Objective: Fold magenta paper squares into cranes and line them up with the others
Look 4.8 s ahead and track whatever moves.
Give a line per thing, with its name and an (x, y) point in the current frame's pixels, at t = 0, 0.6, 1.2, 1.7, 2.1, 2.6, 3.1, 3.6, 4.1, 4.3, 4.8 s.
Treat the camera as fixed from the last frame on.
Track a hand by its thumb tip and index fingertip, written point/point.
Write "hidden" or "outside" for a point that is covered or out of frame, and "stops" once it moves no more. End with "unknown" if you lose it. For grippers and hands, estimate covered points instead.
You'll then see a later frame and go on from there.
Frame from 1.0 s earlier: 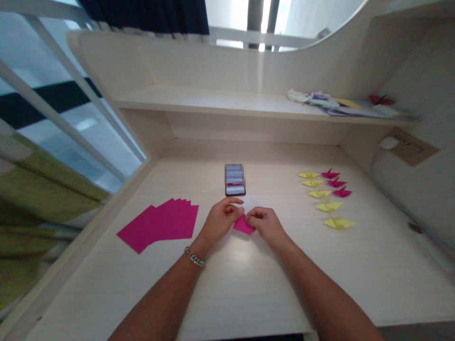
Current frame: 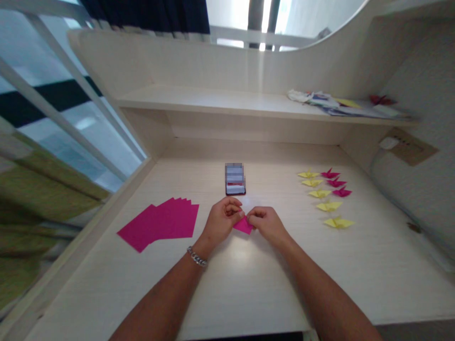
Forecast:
magenta folded origami paper: (243, 225) (239, 214) (254, 223) (243, 212) (242, 215) (245, 215) (246, 218) stops
left hand: (244, 214)/(240, 206) (237, 205)/(233, 199) (236, 222)/(241, 226) (246, 211)/(244, 215) (247, 214)/(247, 215) stops
right hand: (249, 220)/(247, 224) (251, 211)/(249, 213) (259, 215)/(259, 219) (247, 211)/(248, 215) (249, 212)/(250, 215) (252, 210)/(250, 211) (250, 217)/(251, 215) (253, 215)/(251, 210) stops

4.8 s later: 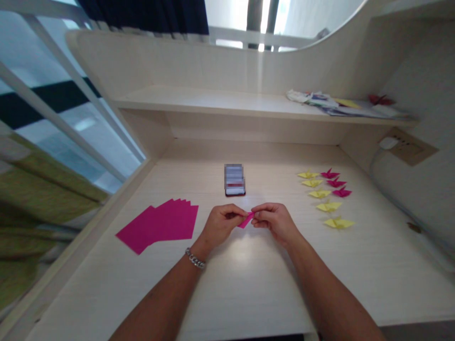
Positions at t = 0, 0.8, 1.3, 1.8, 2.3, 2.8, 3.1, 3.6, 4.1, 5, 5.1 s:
left hand: (246, 217)/(248, 217) (248, 220)/(249, 217) (247, 219)/(251, 216) (248, 215)/(248, 212) (245, 212)/(246, 209) (247, 216)/(245, 210) (246, 216)/(244, 210) (245, 216)/(243, 209) (245, 215)/(243, 209) (244, 210)/(245, 220) (245, 211)/(246, 219)
right hand: (255, 216)/(253, 211) (251, 217)/(250, 218) (250, 218)/(250, 217) (250, 216)/(250, 215) (248, 216)/(249, 216) (249, 216)/(250, 218) (251, 213)/(250, 217) (252, 214)/(253, 221) stops

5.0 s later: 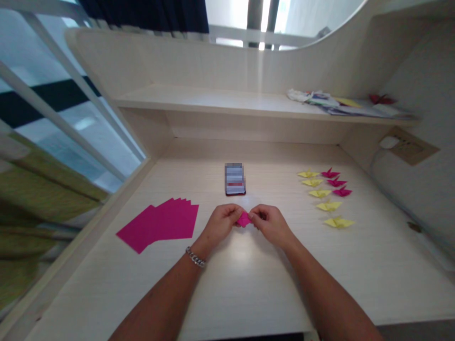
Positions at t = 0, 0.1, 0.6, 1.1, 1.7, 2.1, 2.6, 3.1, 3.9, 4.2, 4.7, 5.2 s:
magenta folded origami paper: (244, 219) (244, 219) (246, 223) (243, 214) (244, 229) (265, 211) (249, 220) (246, 212) (244, 207) (247, 206) (248, 210) (246, 210)
left hand: (245, 210)/(245, 219) (245, 210)/(246, 218) (247, 217)/(247, 221) (240, 209)/(239, 212) (245, 222)/(247, 225) (242, 218)/(243, 222) (248, 217)/(249, 221) (244, 207)/(246, 212) (243, 207)/(244, 210) (246, 207)/(245, 210) (248, 210)/(246, 211) (244, 205)/(245, 207)
right hand: (251, 216)/(250, 222) (252, 216)/(250, 221) (254, 220)/(250, 223) (257, 212)/(254, 213) (254, 220)/(252, 221) (273, 205)/(271, 208) (254, 217)/(251, 219) (255, 211)/(252, 211) (245, 215)/(252, 209) (255, 205)/(253, 202) (255, 208)/(252, 207) (256, 210)/(249, 202)

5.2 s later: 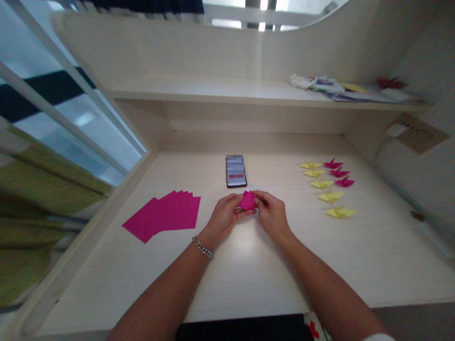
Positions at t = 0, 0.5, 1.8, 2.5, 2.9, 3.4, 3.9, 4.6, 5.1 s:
magenta folded origami paper: (247, 201) (245, 200) (252, 197) (246, 198) (249, 201) (251, 207) (249, 215) (249, 206) (244, 207)
left hand: (245, 196)/(246, 198) (244, 197)/(245, 199) (252, 209)/(247, 188) (247, 203)/(248, 194) (246, 200)/(248, 195) (249, 204)/(251, 201) (248, 207)/(250, 209) (246, 200)/(249, 203) (245, 204)/(250, 200)
right hand: (257, 201)/(250, 194) (253, 200)/(251, 199) (252, 197)/(248, 198) (252, 201)/(245, 200) (255, 198)/(255, 196) (257, 199)/(254, 193) (258, 201)/(258, 198) (252, 204)/(251, 202) (248, 204)/(247, 204)

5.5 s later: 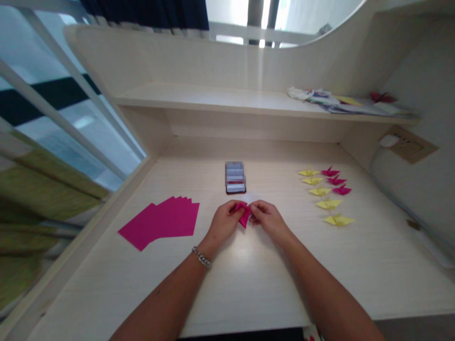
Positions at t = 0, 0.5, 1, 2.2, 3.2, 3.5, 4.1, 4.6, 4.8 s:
left hand: (246, 209)/(248, 206) (246, 208)/(247, 205) (246, 208)/(246, 203) (244, 212)/(245, 204) (249, 210)/(250, 211) (248, 209)/(248, 209) (240, 199)/(241, 203) (246, 210)/(247, 210) (246, 209)/(245, 204)
right hand: (249, 206)/(249, 211) (248, 216)/(245, 214) (247, 219)/(243, 217) (246, 212)/(244, 206) (249, 213)/(246, 211) (249, 214)/(245, 217) (248, 219)/(246, 220) (246, 219)/(244, 219) (246, 217)/(244, 217)

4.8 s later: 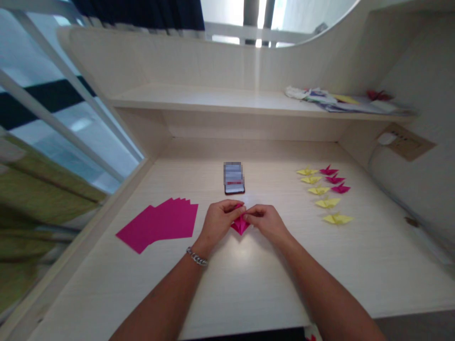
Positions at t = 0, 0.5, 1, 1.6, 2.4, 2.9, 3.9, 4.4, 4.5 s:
magenta folded origami paper: (240, 222) (245, 214) (245, 216) (249, 211) (251, 212) (250, 213) stops
right hand: (245, 217)/(243, 217) (248, 212)/(245, 205) (248, 213)/(245, 209) (250, 206)/(248, 208) (248, 210)/(249, 211) (248, 212)/(248, 212) (250, 210)/(245, 206) stops

